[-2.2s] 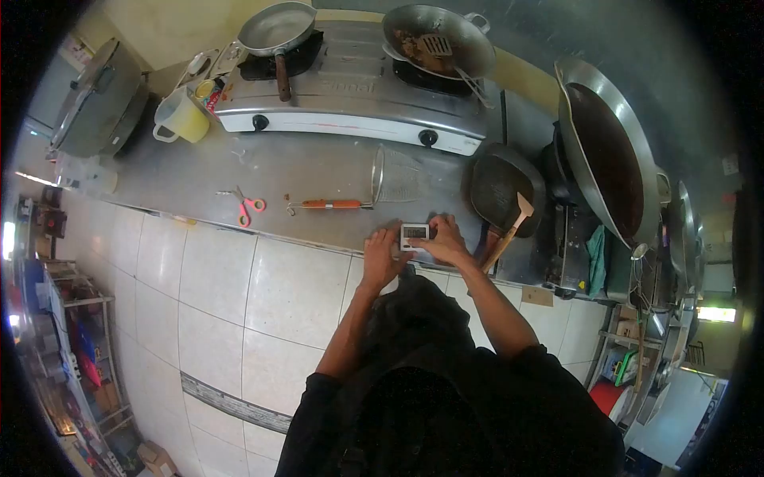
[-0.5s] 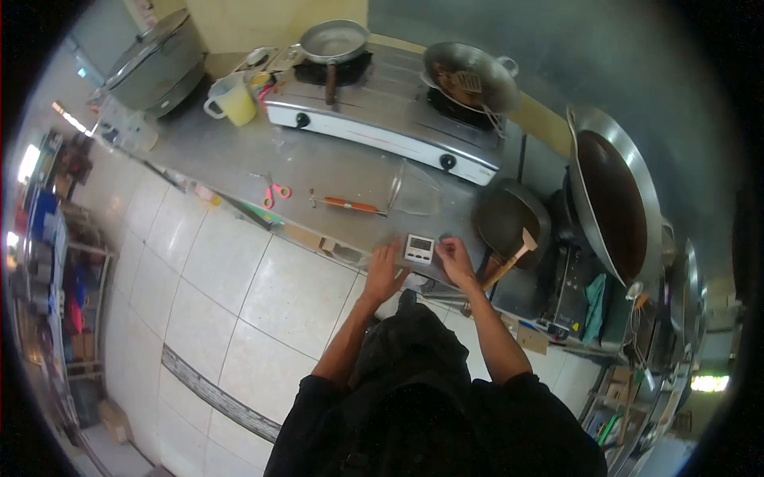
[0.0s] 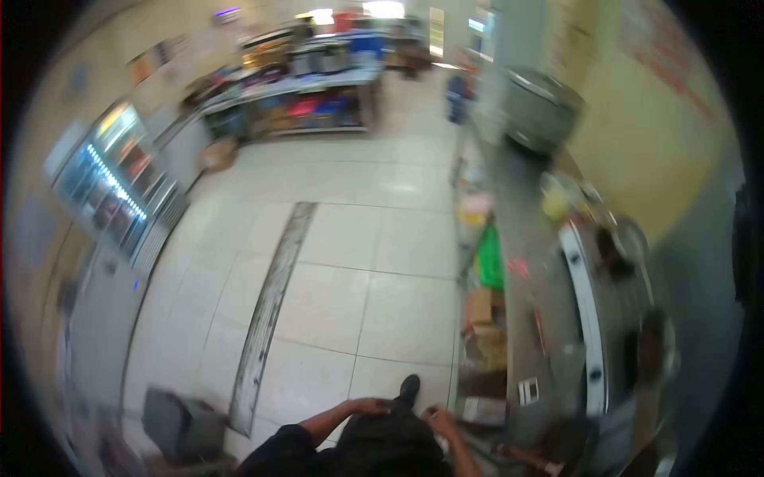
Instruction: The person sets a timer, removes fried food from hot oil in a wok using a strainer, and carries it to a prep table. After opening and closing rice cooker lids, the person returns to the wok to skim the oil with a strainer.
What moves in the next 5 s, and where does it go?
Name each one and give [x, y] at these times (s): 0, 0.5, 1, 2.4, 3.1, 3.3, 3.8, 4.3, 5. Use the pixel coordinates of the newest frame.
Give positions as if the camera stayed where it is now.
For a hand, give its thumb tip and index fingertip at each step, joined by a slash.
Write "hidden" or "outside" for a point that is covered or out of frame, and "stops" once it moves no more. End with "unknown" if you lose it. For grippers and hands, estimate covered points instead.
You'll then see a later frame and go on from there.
left hand: [390, 411]/[389, 407] [327, 459]/[329, 454] [258, 472]/[265, 475] outside unknown
right hand: [426, 413]/[431, 411] [411, 444]/[416, 441] [292, 420]/[302, 418] [191, 476]/[191, 472] unknown

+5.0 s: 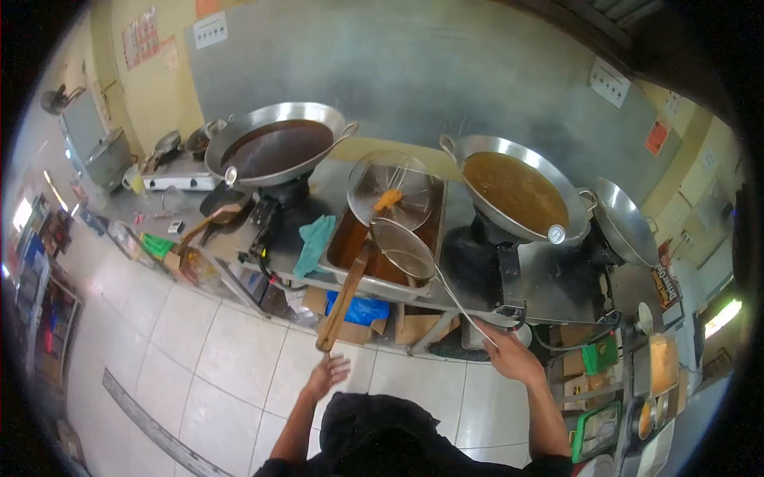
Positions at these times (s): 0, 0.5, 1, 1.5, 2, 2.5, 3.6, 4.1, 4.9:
fine mesh strainer with metal handle: [418, 260] [530, 168] [564, 196] [525, 185] [523, 168] [516, 166] [531, 180] [531, 190] [524, 187]
left hand: [327, 354]/[342, 357] [326, 418]/[325, 415] [329, 400]/[326, 400] [316, 372]/[317, 376] [341, 366]/[342, 369] [354, 384]/[351, 386] [358, 387]/[355, 390] stops
right hand: [488, 342]/[480, 320] [551, 287]/[557, 264] [578, 219]/[579, 222] [534, 194]/[530, 193] [536, 182]/[533, 185] [542, 193]/[541, 198] [569, 223]/[562, 216] [565, 232]/[562, 229] [565, 234]/[557, 225]

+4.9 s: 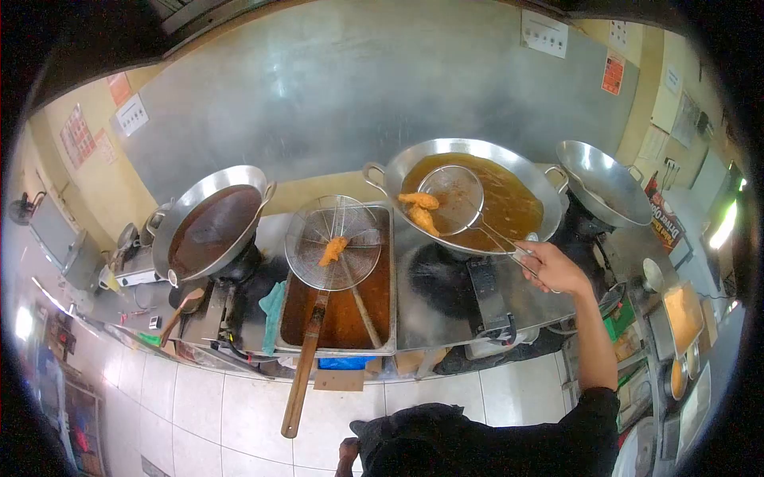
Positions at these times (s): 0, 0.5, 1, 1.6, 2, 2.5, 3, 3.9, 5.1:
fine mesh strainer with metal handle: [464, 209] [457, 197] [468, 197] [475, 215] [465, 218] [461, 209] [460, 189] [543, 185] [461, 173]
right hand: [527, 260]/[515, 247] [513, 253]/[506, 238] [523, 250]/[515, 235] [528, 261]/[519, 254] [515, 253]/[508, 256] [500, 247]/[499, 254] [503, 239]/[499, 227] [561, 222]/[560, 213] [489, 195]/[486, 199]

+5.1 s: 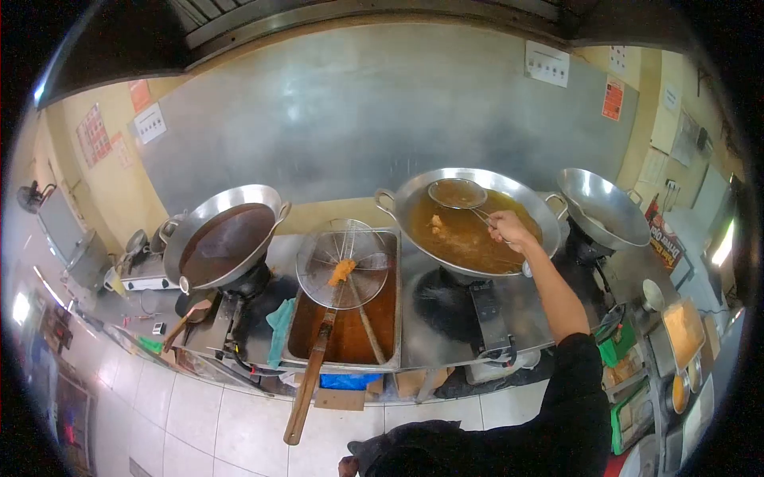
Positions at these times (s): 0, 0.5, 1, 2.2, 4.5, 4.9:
fine mesh strainer with metal handle: [466, 200] [467, 197] [388, 262] [368, 325] hidden hidden
left hand: [358, 457]/[357, 457] [357, 460]/[356, 459] [356, 458]/[357, 458] [287, 421]/[313, 416] unknown
right hand: [491, 220]/[488, 224] [497, 226]/[497, 234] [486, 309]/[471, 291] [476, 338]/[454, 328] outside/[354, 473] outside

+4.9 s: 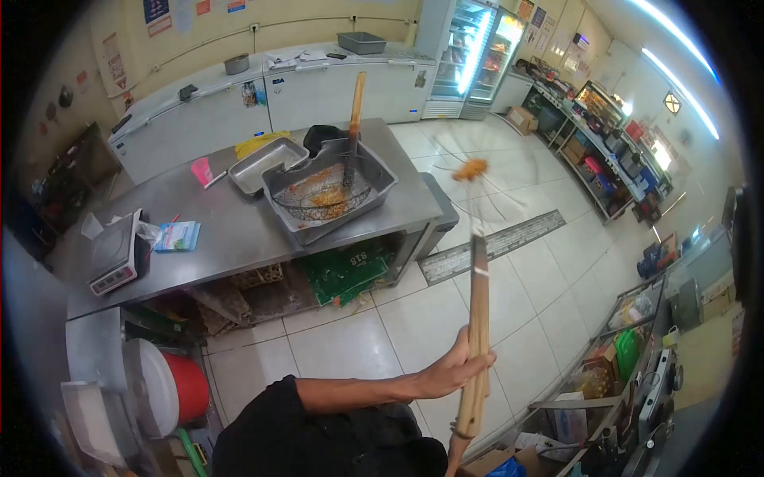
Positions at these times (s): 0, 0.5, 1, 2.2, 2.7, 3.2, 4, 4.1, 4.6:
silver wire spider skimmer with wooden handle: [476, 212] [424, 132] [397, 130] [356, 160] [356, 160] [356, 160] [360, 168] [362, 168] [346, 173]
dark wire spider skimmer with wooden handle: [338, 185] [338, 185] [338, 185] [338, 185] [338, 185] [338, 185] [359, 186] [359, 184] [359, 169]
left hand: [494, 359]/[492, 336] [523, 173]/[511, 176] [488, 110]/[468, 118] [426, 109]/[424, 111] [466, 200]/[464, 198] [394, 112]/[362, 90] [420, 118]/[417, 107] [425, 124]/[424, 113] [426, 118]/[424, 102]
right hand: [464, 421]/[470, 415] [461, 423]/[461, 423] [491, 345]/[489, 346] [497, 277]/[496, 280] [472, 362]/[472, 362] [442, 364]/[439, 368] [460, 301]/[459, 302] [455, 277]/[454, 278] [446, 307]/[445, 309]

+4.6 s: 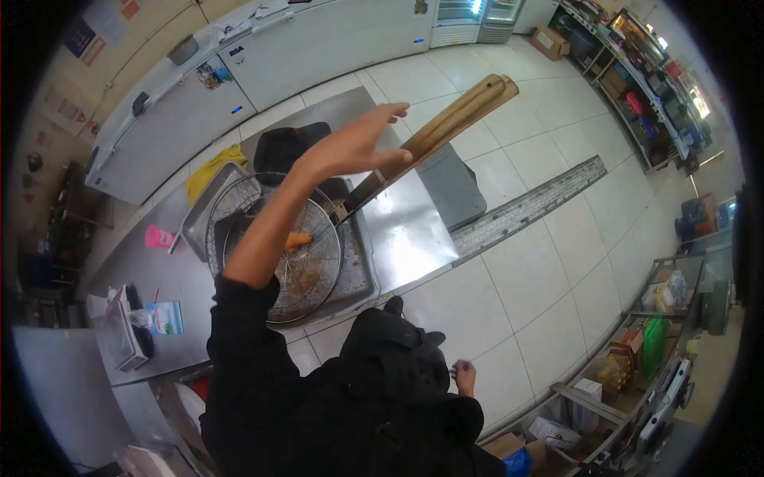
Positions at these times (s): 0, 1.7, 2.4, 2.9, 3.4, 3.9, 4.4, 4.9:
left hand: [412, 164]/[408, 113] outside outside outside [494, 449]/[492, 446] [488, 447]/[487, 443] stops
right hand: [457, 363]/[457, 362] [387, 458]/[388, 460] outside outside outside outside outside unknown

